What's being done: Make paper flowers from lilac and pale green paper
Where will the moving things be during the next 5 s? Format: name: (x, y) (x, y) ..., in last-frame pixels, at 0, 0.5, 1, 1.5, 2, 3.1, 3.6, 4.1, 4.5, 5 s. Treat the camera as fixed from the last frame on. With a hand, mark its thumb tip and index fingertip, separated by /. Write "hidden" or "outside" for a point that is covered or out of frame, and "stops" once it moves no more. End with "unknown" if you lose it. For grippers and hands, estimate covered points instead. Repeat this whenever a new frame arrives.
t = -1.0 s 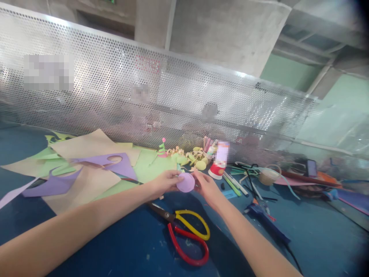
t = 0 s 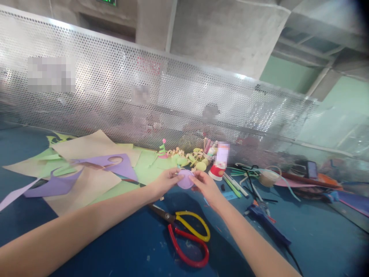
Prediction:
lilac paper circles: (185, 180) (185, 180) (184, 180) (172, 162) (158, 150) (174, 155) stops
scissors with red and yellow handles: (178, 226) (178, 226) (178, 226) (177, 227) (186, 212) (190, 183) stops
left hand: (185, 176)/(188, 174) (187, 176)/(189, 175) (186, 176)/(183, 175) (173, 159)/(170, 160) (156, 147)/(153, 148) (173, 152)/(170, 154) stops
right hand: (191, 176)/(192, 178) (191, 176)/(193, 179) (192, 173)/(191, 180) (193, 241)/(197, 225) (192, 225)/(197, 218) (187, 177)/(181, 187) (187, 172)/(186, 190) (190, 173)/(188, 192) stops

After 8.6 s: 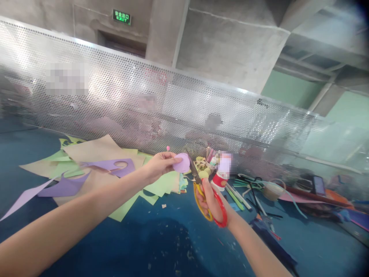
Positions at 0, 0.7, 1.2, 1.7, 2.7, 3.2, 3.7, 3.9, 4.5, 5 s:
lilac paper circles: (182, 163) (176, 165) (178, 168) (178, 169) (177, 170) (173, 172) (168, 175) (167, 176) (163, 179) (166, 172)
scissors with red and yellow handles: (203, 190) (202, 194) (199, 195) (199, 194) (199, 194) (199, 196) (197, 198) (197, 198) (197, 200) (204, 202)
left hand: (182, 159)/(180, 161) (177, 161)/(176, 163) (179, 164)/(179, 165) (180, 165)/(180, 166) (179, 166)/(179, 166) (176, 169)/(176, 168) (172, 172)/(174, 171) (170, 173)/(172, 172) (167, 177)/(174, 169) (169, 170)/(174, 166)
right hand: (201, 180)/(202, 200) (196, 184)/(203, 205) (197, 182)/(194, 205) (198, 181)/(195, 202) (196, 182)/(197, 203) (193, 183)/(199, 205) (191, 186)/(198, 209) (190, 186)/(199, 209) (190, 193)/(201, 212) (191, 198)/(205, 210)

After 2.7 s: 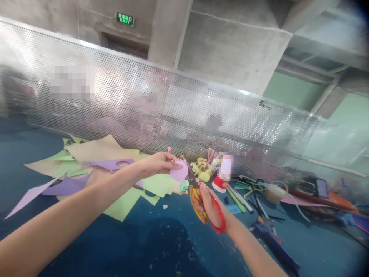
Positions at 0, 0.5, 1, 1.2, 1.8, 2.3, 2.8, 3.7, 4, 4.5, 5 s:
lilac paper circles: (179, 171) (175, 172) (170, 175) (169, 176) (165, 179) (168, 173) (181, 181) (180, 184) (180, 184) (178, 184) (174, 170)
scissors with red and yellow handles: (201, 195) (200, 197) (198, 199) (198, 199) (198, 201) (205, 203) (200, 213) stops
left hand: (181, 167)/(181, 167) (178, 170)/(178, 169) (174, 172)/(176, 171) (172, 173)/(174, 173) (169, 177)/(176, 170) (171, 170)/(176, 167) (183, 177)/(183, 176) (181, 180)/(183, 180) (181, 180)/(182, 179) (180, 180)/(180, 178) (175, 166)/(175, 164)
right hand: (198, 183)/(198, 204) (195, 184)/(200, 206) (193, 186)/(200, 210) (192, 187)/(200, 210) (192, 193)/(203, 213) (193, 199)/(206, 211) (224, 184)/(222, 182) (231, 171)/(230, 162) (231, 173)/(230, 164) (230, 179)/(233, 184) (203, 226)/(208, 218)

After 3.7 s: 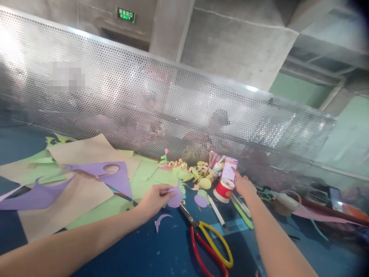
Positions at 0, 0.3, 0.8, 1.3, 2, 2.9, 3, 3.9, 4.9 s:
lilac paper circles: (175, 198) (174, 198) (173, 198) (168, 181) (186, 192) (181, 176) (177, 168) (190, 203) (182, 179)
scissors with red and yellow handles: (199, 232) (199, 232) (199, 232) (197, 234) (216, 191) (217, 196) (208, 197) (225, 198) (197, 217)
left hand: (176, 193)/(179, 192) (176, 193)/(178, 191) (175, 193)/(176, 189) (168, 177)/(169, 173) (185, 186)/(190, 181) (180, 174)/(178, 174) (176, 166)/(171, 168) (193, 199)/(189, 195) (181, 176)/(176, 180)
right hand: (237, 179)/(236, 168) (237, 182)/(235, 171) (237, 190)/(240, 196) (203, 263)/(210, 248) (192, 200)/(210, 205) (221, 197)/(203, 208) (211, 205)/(193, 213) (200, 201)/(201, 203) (190, 215)/(183, 243)

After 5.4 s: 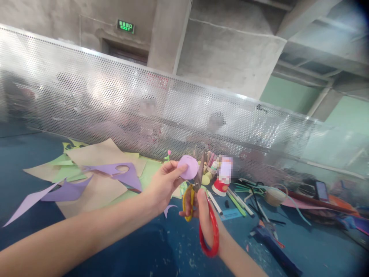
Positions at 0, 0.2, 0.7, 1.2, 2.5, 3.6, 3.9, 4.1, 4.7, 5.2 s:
scissors with red and yellow handles: (198, 199) (198, 199) (199, 200) (203, 198) (207, 198) stops
left hand: (187, 166)/(183, 168) (188, 166)/(183, 169) (187, 166)/(182, 169) (186, 164)/(182, 167) (183, 160)/(178, 161) (185, 160)/(180, 162) (187, 164)/(183, 165) (188, 166)/(183, 167) (188, 166)/(183, 167) (184, 166)/(180, 165)
right hand: (193, 190)/(191, 207) (193, 189)/(191, 206) (202, 189)/(192, 213) (199, 187)/(198, 210) (202, 184)/(209, 211) (203, 189)/(202, 212) (208, 186)/(200, 208) (205, 187)/(202, 210) (204, 186)/(203, 210) (203, 186)/(204, 212)

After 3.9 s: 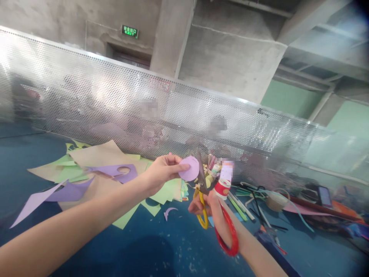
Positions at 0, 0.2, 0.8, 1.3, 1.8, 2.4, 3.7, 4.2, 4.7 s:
lilac paper circles: (189, 168) (190, 170) (188, 171) (185, 171) (186, 171) (182, 172) (168, 177) (163, 181) (161, 185)
scissors with red and yellow handles: (208, 203) (208, 203) (209, 203) (208, 204) (208, 204) (207, 205) (203, 209) (199, 213) (199, 208)
left hand: (190, 168)/(185, 168) (190, 169)/(185, 170) (190, 169)/(185, 169) (186, 169)/(182, 168) (187, 169)/(183, 170) (183, 170)/(180, 169) (171, 175)/(173, 174) (167, 180)/(169, 179) (164, 184)/(166, 180)
right hand: (210, 189)/(201, 211) (207, 191)/(204, 213) (206, 189)/(205, 213) (204, 189)/(205, 215) (208, 189)/(206, 217) (204, 190)/(206, 218) (194, 196)/(210, 224) (190, 202)/(206, 229) (190, 199)/(207, 223)

